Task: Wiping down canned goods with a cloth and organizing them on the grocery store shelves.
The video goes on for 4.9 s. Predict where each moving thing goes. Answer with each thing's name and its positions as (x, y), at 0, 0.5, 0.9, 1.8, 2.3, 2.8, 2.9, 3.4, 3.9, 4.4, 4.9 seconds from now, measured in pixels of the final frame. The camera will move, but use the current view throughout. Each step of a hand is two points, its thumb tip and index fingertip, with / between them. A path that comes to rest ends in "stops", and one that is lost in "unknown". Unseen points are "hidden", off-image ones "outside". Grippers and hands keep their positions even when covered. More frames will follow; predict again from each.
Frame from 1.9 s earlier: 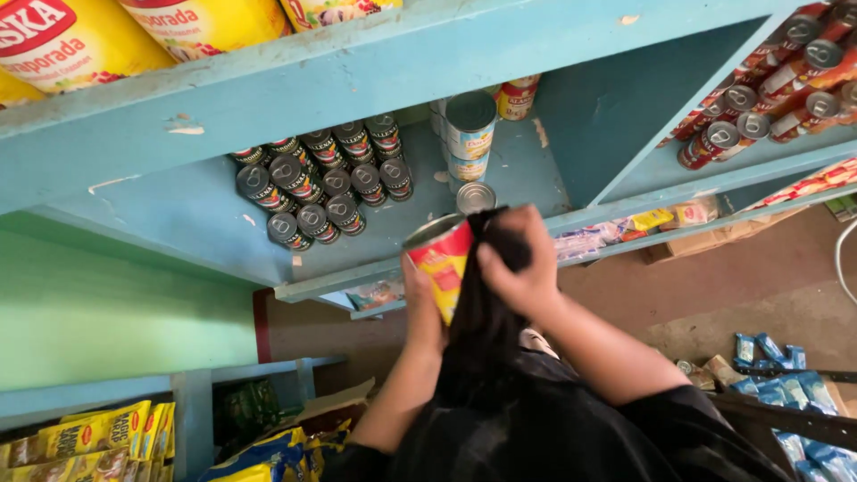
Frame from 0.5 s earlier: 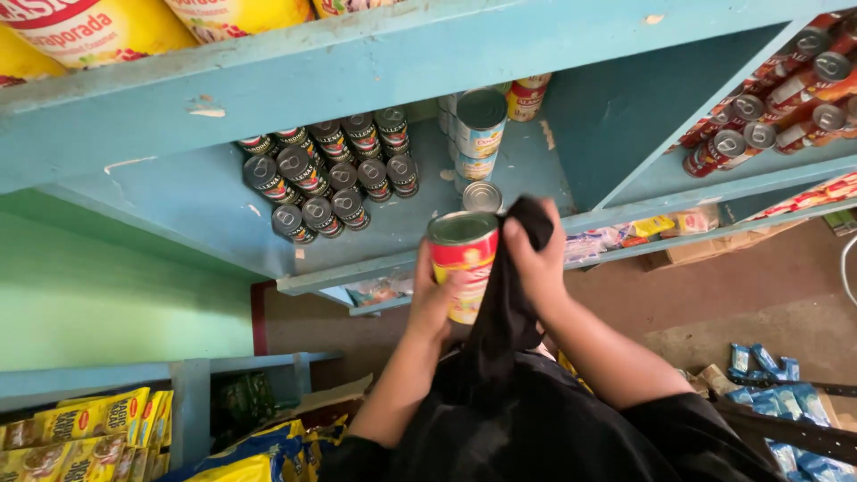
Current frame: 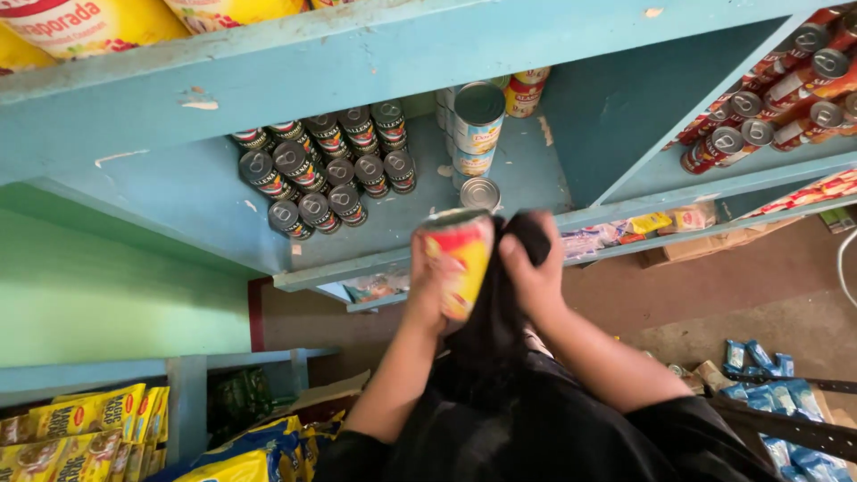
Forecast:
yellow and red Alaska milk can: (458, 262) (461, 265) (465, 274) (462, 287) (446, 275) (445, 262) (444, 260) (444, 273) (462, 273) (478, 299) (478, 300)
black cloth: (503, 284) (507, 288) (517, 285) (512, 287) (497, 292) (483, 300) (481, 304) (498, 304) (512, 286) (527, 279) (520, 272)
left hand: (460, 264)/(430, 222) (452, 259)/(431, 220) (445, 271)/(443, 239) (457, 284)/(436, 241) (440, 285)/(413, 234) (422, 250)/(427, 232) (414, 251)/(404, 215) (415, 273)/(411, 237) (428, 262)/(424, 232) (477, 307)/(453, 242) (470, 333)/(436, 238)
right hand: (502, 241)/(514, 229) (506, 248)/(517, 239) (507, 239)/(517, 232) (502, 241)/(513, 229) (492, 257)/(500, 244) (486, 266)/(500, 253) (484, 265)/(498, 250) (494, 263)/(507, 249) (506, 242)/(516, 231) (524, 238)/(532, 224) (523, 238)/(528, 232)

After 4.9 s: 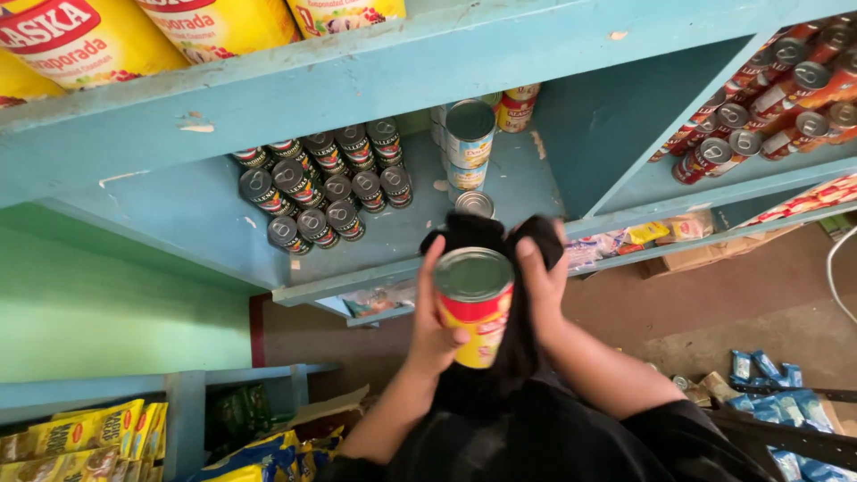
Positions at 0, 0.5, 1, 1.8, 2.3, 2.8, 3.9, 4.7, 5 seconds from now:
yellow and red Alaska milk can: (474, 304) (462, 299) (451, 288) (469, 277) (470, 286) (445, 269) (483, 306) (455, 277) (426, 286)
black cloth: (517, 274) (510, 288) (502, 312) (511, 276) (520, 289) (488, 286) (518, 255) (488, 303) (486, 303)
left hand: (466, 337)/(432, 243) (437, 313)/(435, 239) (444, 294)/(419, 239) (464, 292)/(428, 236) (450, 295)/(444, 242) (463, 286)/(418, 219) (463, 318)/(463, 245) (450, 293)/(428, 234) (392, 288)/(394, 227)
right hand: (518, 241)/(524, 235) (511, 256)/(515, 251) (497, 263)/(504, 258) (508, 221)/(519, 211) (510, 237)/(516, 231) (494, 269)/(511, 255) (506, 231)/(516, 223) (493, 275)/(510, 253) (479, 298)/(489, 276)

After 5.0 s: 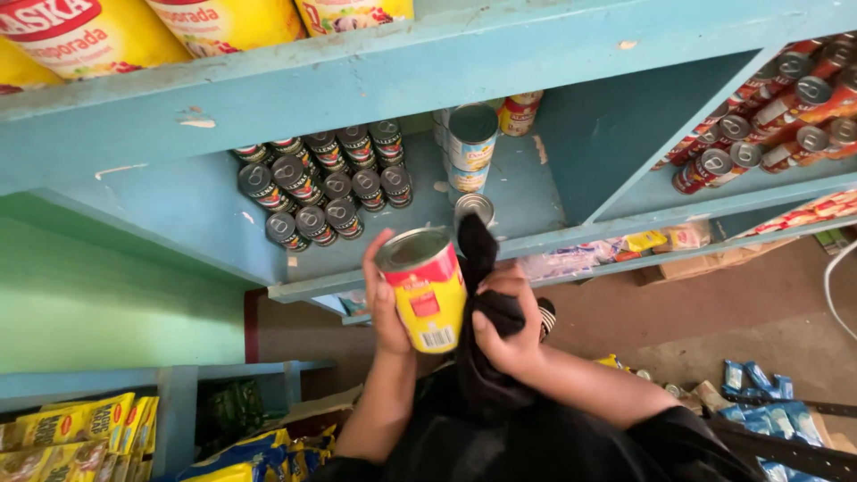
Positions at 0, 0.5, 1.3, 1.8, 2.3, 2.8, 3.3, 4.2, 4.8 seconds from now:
yellow and red Alaska milk can: (424, 289) (431, 276) (435, 272) (431, 273) (452, 288) (482, 299) (482, 295) (481, 301) (455, 283)
black cloth: (485, 308) (476, 312) (489, 298) (488, 311) (499, 307) (530, 276) (531, 278) (527, 286) (495, 307)
left hand: (391, 290)/(394, 229) (403, 267)/(403, 228) (444, 285)/(402, 235) (389, 281)/(397, 241) (452, 295)/(427, 253) (466, 301)/(463, 254) (455, 285)/(452, 248) (452, 290)/(460, 238) (437, 263)/(427, 229)
right hand: (477, 303)/(488, 281) (471, 289)/(486, 269) (483, 285)/(498, 268) (485, 287)/(491, 270) (494, 259)/(504, 242) (524, 236)/(531, 227) (526, 228)/(529, 224) (523, 246)/(529, 232) (490, 278)/(505, 258)

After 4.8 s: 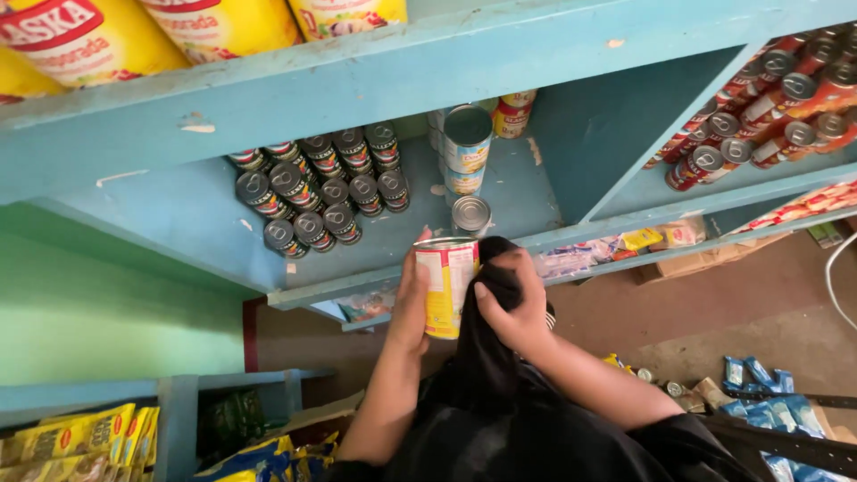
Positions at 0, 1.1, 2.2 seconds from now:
yellow and red Alaska milk can: (446, 285) (416, 252) (413, 263)
black cloth: (485, 308) (477, 285) (472, 289)
left hand: (427, 266)/(417, 233) (373, 242)/(405, 233) (394, 262)/(377, 256)
right hand: (479, 279)/(494, 260) (469, 282)/(491, 264) (468, 277)/(472, 259)

